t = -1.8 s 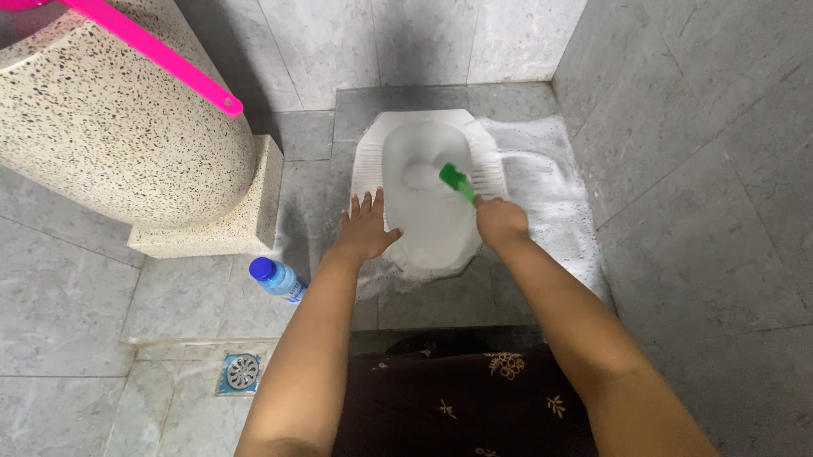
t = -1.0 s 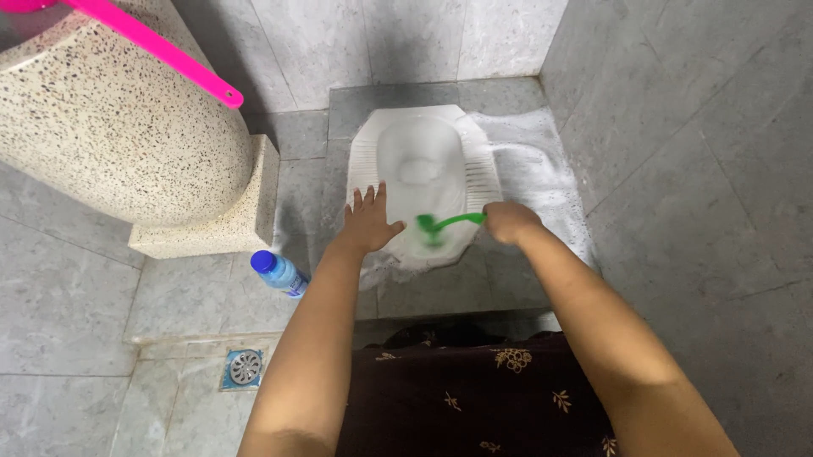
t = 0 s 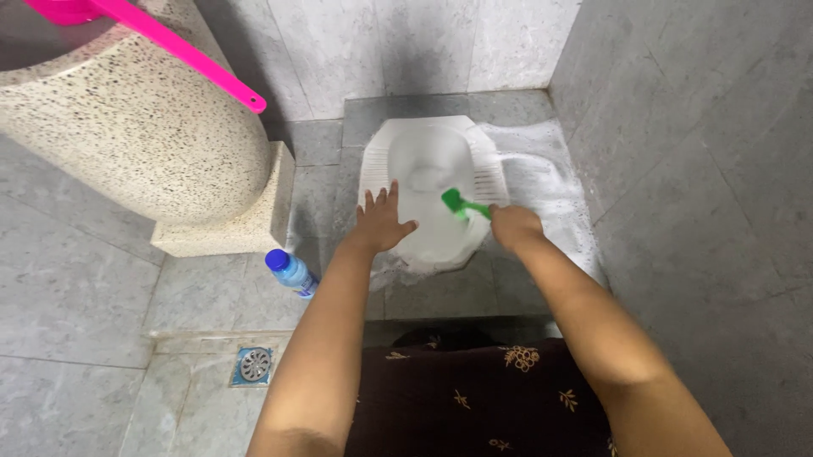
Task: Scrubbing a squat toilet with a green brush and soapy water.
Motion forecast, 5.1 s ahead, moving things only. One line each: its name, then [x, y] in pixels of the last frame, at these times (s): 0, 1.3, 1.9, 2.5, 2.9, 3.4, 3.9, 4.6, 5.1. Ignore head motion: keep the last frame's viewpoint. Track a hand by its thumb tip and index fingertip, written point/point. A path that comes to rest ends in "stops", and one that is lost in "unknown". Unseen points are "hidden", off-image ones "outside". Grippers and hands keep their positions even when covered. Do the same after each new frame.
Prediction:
green toilet brush: [470, 206] [470, 206] [461, 208] [452, 213] [454, 199] [453, 207] [471, 193] [444, 224] [452, 220]
right hand: [498, 215]/[497, 211] [496, 220]/[496, 220] [486, 221]/[486, 220] [475, 219]/[475, 216] [477, 223]/[472, 211] [483, 220]/[470, 211] [499, 209]/[491, 199] [477, 228]/[469, 224] [484, 225]/[484, 224]

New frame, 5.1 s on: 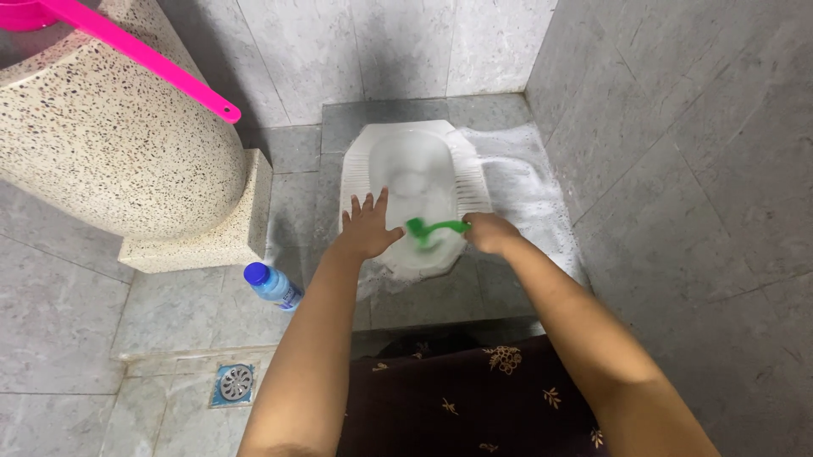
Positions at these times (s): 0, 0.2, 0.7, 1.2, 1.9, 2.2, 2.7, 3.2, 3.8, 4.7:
green toilet brush: [438, 226] [433, 229] [442, 224] [459, 208] [452, 204] [423, 213] [440, 212] [445, 225] [445, 227] [438, 236]
right hand: [470, 231]/[471, 229] [466, 230]/[462, 220] [475, 229]/[474, 220] [477, 219]/[481, 215] [468, 218]/[468, 215] [455, 226]/[457, 222] [464, 225]/[468, 225] [484, 237]/[489, 240] [471, 236]/[472, 236] [470, 235]/[468, 229]

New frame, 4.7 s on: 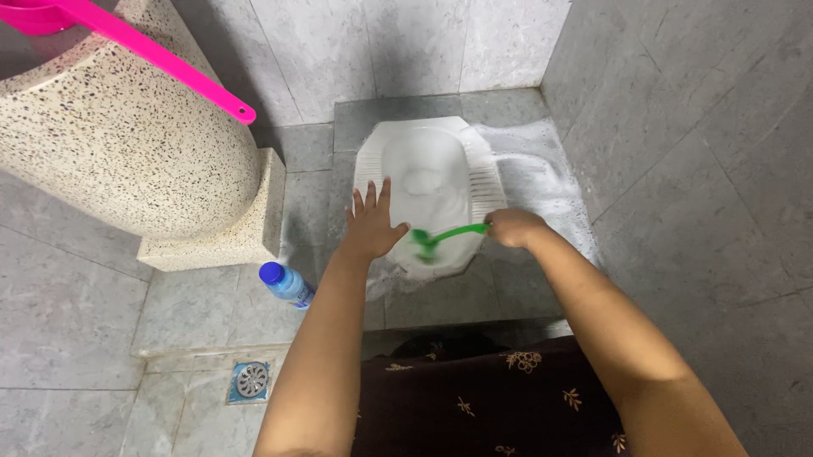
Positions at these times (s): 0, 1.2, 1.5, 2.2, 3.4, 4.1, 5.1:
green toilet brush: [450, 234] [455, 209] [462, 189] [463, 181] [420, 209] [443, 230] [440, 220]
left hand: [409, 227]/[387, 178] [407, 214]/[379, 163] [404, 216]/[375, 166] [406, 220]/[379, 171] [427, 208]/[434, 220] [435, 245]/[436, 256] [431, 249]/[421, 247]
right hand: [483, 232]/[481, 225] [487, 223]/[478, 215] [495, 214]/[482, 199] [498, 212]/[480, 191] [442, 242]/[440, 222] [499, 205]/[511, 186] [530, 201]/[543, 175]

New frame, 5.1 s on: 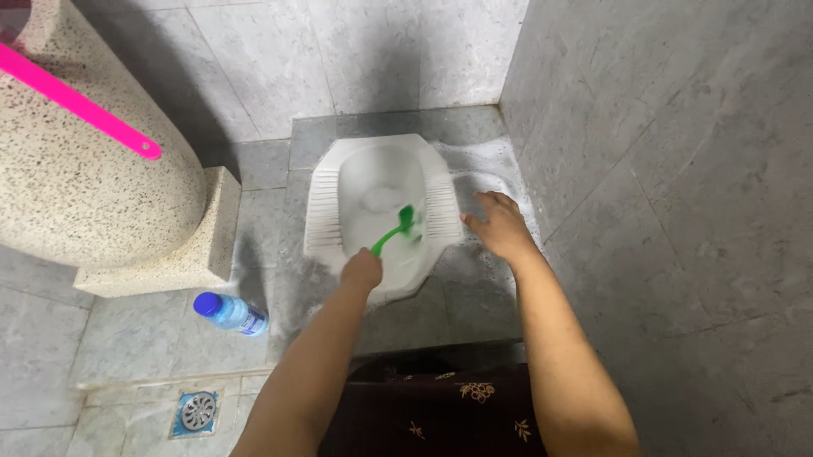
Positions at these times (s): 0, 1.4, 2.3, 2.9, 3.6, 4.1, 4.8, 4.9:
green toilet brush: [391, 234] [391, 234] [366, 236] [395, 228] [387, 228] [397, 208] [358, 223] [378, 235]
left hand: [382, 262]/[373, 260] [374, 260]/[370, 256] [351, 256]/[346, 258] [374, 250]/[375, 254] [371, 253]/[363, 254] [381, 236]/[378, 240] [346, 250]/[341, 243] [354, 253]/[353, 255]
right hand: [462, 218]/[478, 193] [443, 230]/[463, 190] [449, 231]/[466, 197] [449, 241]/[463, 211] [453, 242]/[464, 214] [460, 243]/[469, 215] [453, 237]/[465, 211] [449, 237]/[461, 211]

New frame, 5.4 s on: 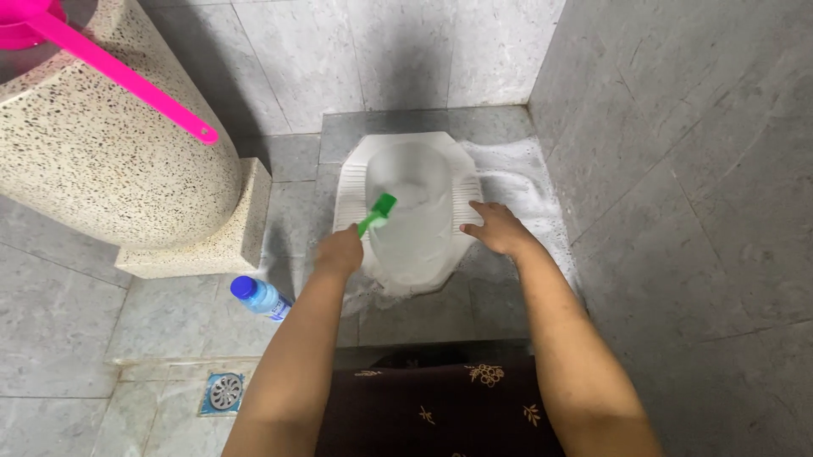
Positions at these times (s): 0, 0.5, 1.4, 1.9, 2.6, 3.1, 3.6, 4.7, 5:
green toilet brush: [372, 217] [376, 211] [405, 238] [410, 226] [366, 216] [374, 237] [368, 230] [390, 226] [413, 233]
left hand: [353, 239]/[354, 231] [361, 225]/[357, 235] [375, 250]/[376, 250] [385, 246]/[380, 247] [345, 233]/[345, 233] [342, 249]/[343, 246] [342, 242]/[344, 242] [360, 238]/[360, 239] [380, 242]/[377, 244]

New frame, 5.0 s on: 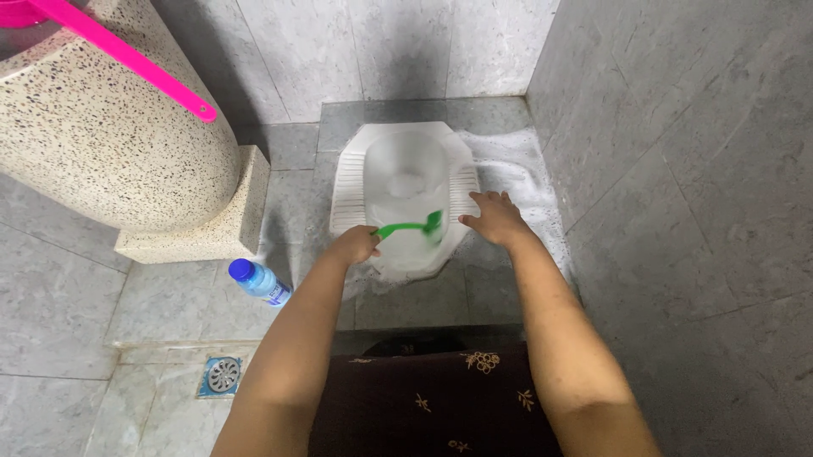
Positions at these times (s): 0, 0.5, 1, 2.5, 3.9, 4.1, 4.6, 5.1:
green toilet brush: [408, 226] [388, 221] [384, 216] [404, 214] [365, 209] [367, 202] [364, 211] [384, 222]
left hand: [375, 236]/[372, 238] [363, 236]/[363, 231] [368, 234]/[364, 238] [377, 230]/[368, 236] [340, 227]/[341, 221] [342, 223]/[347, 212] [346, 237]/[346, 228] [376, 245]/[371, 247]
right hand: [460, 219]/[473, 193] [458, 219]/[471, 195] [471, 229]/[483, 204] [465, 234]/[468, 202] [451, 216]/[455, 183] [452, 214]/[458, 180] [468, 221]/[477, 187] [479, 229]/[487, 196]

